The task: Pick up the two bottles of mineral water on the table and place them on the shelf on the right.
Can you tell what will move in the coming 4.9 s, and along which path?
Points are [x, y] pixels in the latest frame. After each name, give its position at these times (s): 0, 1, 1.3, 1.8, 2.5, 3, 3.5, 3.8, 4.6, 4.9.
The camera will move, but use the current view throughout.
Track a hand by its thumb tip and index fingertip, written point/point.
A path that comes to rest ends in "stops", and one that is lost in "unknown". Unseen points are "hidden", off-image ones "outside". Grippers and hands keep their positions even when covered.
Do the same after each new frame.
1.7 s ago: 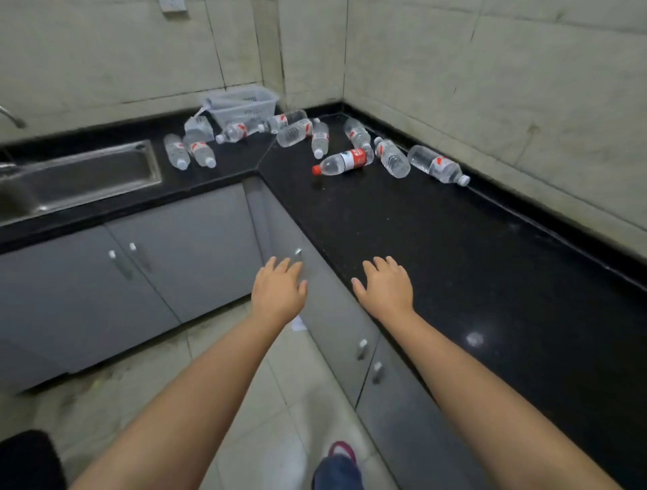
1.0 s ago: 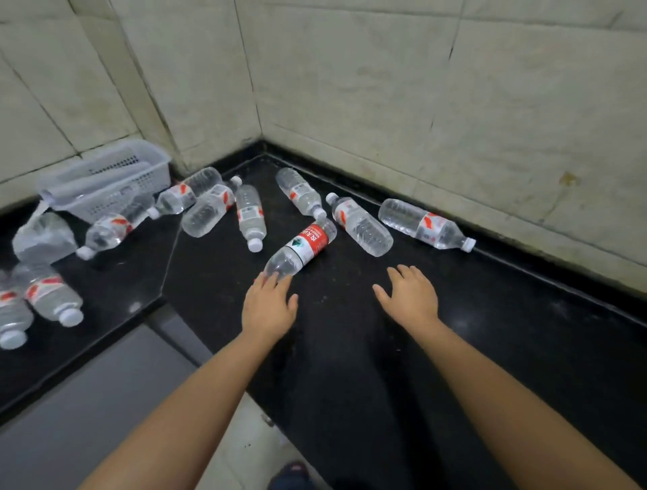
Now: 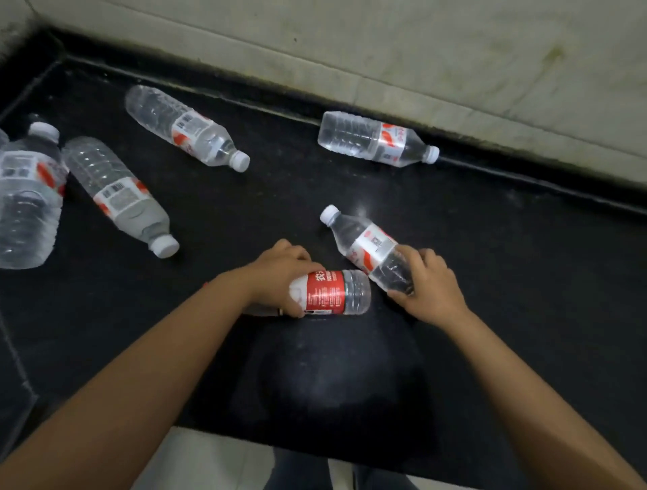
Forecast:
red-capped water bottle: [301, 293] [404, 351] [385, 347] [466, 321] hidden hidden outside outside outside outside
white-capped water bottle: [372, 251] [499, 356] [502, 349] [580, 360] hidden hidden outside outside outside outside
left hand: [302, 313]/[328, 272] [424, 332]/[375, 298] [402, 311]/[352, 292] [492, 314]/[474, 254] unknown
right hand: [387, 294]/[397, 246] [482, 326]/[495, 287] [465, 318]/[488, 283] [570, 318]/[618, 285] unknown

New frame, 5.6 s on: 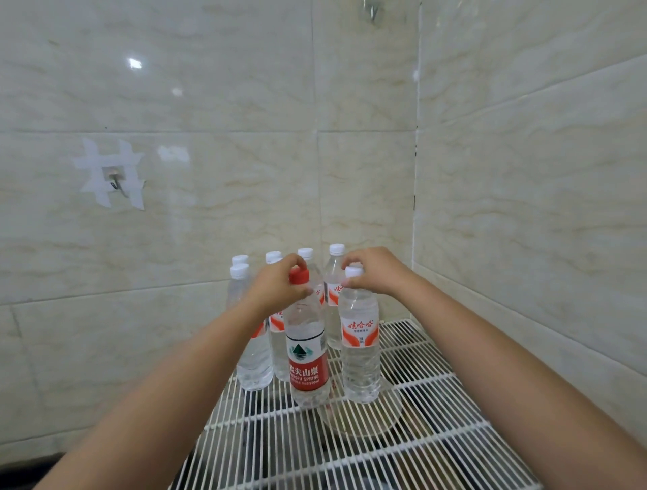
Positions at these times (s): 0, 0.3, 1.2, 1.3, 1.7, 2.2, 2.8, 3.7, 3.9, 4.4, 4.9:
red-capped water bottle: [306, 341] [319, 330] [321, 324] [321, 324] [320, 323] [322, 321] [326, 312] stops
white-capped water bottle: [360, 335] [367, 327] [353, 316] [353, 315] [353, 315] [353, 313] stops
left hand: [311, 286]/[306, 268] [325, 271]/[320, 255] [323, 265]/[318, 262] [325, 265]/[319, 260] [318, 270]/[315, 251] [321, 267]/[315, 253] outside unknown
right hand: [341, 281]/[338, 264] [354, 268]/[352, 252] [339, 263]/[335, 251] [338, 262]/[335, 249] [341, 269]/[338, 248] [341, 272]/[341, 244] [36, 399]/[60, 364] unknown

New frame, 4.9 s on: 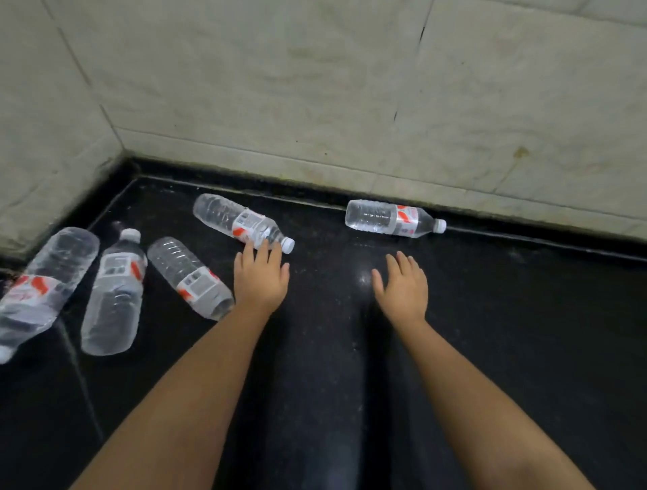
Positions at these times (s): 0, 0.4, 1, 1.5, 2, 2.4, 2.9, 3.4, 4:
white-capped water bottle: [241, 222] [238, 223] [262, 257] [308, 294] [309, 297] [330, 306] [619, 323] outside outside
white-capped water bottle: [393, 219] [394, 220] [397, 263] [420, 319] [421, 323] [440, 335] outside outside outside
left hand: [281, 269]/[270, 248] [291, 244]/[284, 220] [325, 274]/[308, 259] [360, 271]/[342, 257] [354, 288]/[344, 255] [366, 319]/[344, 282] outside unknown
right hand: [377, 275]/[391, 261] [364, 228]/[374, 210] [400, 291]/[378, 260] [421, 287]/[429, 272] [407, 290]/[433, 269] [429, 308]/[460, 277] outside unknown

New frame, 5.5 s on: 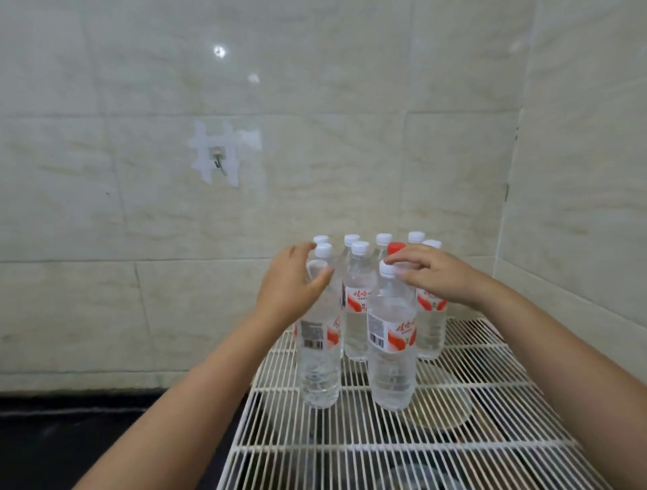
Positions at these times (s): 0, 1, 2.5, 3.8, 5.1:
white-capped water bottle: [319, 338] [325, 328] [322, 304] stops
white-capped water bottle: [391, 338] [389, 331] [373, 314] stops
left hand: [330, 264]/[312, 241] [335, 266]/[331, 244] [311, 255]/[311, 234] unknown
right hand: [390, 269]/[377, 256] [373, 267]/[365, 252] [356, 270]/[365, 245] outside outside

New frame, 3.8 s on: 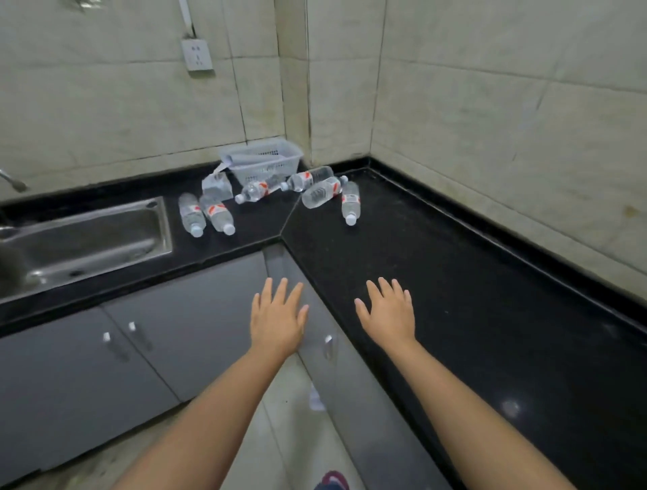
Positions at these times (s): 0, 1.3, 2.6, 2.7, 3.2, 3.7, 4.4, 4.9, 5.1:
white-capped water bottle: [323, 192] [320, 173] [327, 204] [328, 204] [346, 204] [499, 214] hidden hidden hidden
white-capped water bottle: [350, 202] [341, 182] [355, 224] [357, 227] [370, 219] [576, 261] hidden hidden hidden
left hand: [304, 300]/[297, 276] [328, 190]/[329, 177] [346, 216]/[351, 199] [345, 216]/[352, 199] [353, 221]/[365, 205] [489, 261]/[529, 215] unknown
right hand: [358, 298]/[370, 278] [344, 211]/[354, 196] [345, 241]/[373, 231] [338, 245]/[368, 241] [365, 240]/[393, 222] [583, 274]/outside unknown

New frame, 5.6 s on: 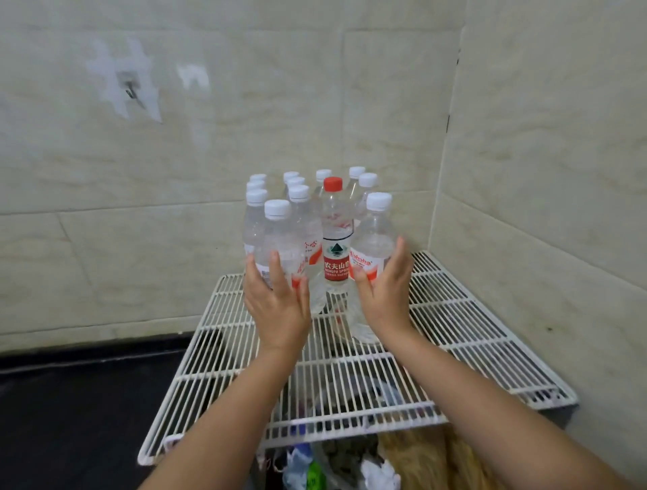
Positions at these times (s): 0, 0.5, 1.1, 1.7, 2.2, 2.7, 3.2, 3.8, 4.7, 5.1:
white-capped water bottle: [280, 278] [276, 286] [292, 284] [322, 268] [347, 249] [347, 250] [353, 241] hidden hidden hidden
white-capped water bottle: [371, 269] [366, 272] [380, 278] [405, 266] [387, 243] [381, 245] [383, 243] hidden hidden hidden
left hand: [301, 263]/[275, 246] [300, 199]/[264, 170] [317, 216]/[319, 198] [336, 194]/[335, 183] [357, 188]/[355, 184] [353, 195]/[354, 169] [215, 242]/[209, 211] unknown
right hand: [354, 265]/[397, 235] [346, 194]/[359, 176] [357, 208]/[380, 211] [400, 202]/[417, 208] [379, 195]/[394, 197] [371, 193]/[379, 187] [269, 230]/[275, 211] unknown

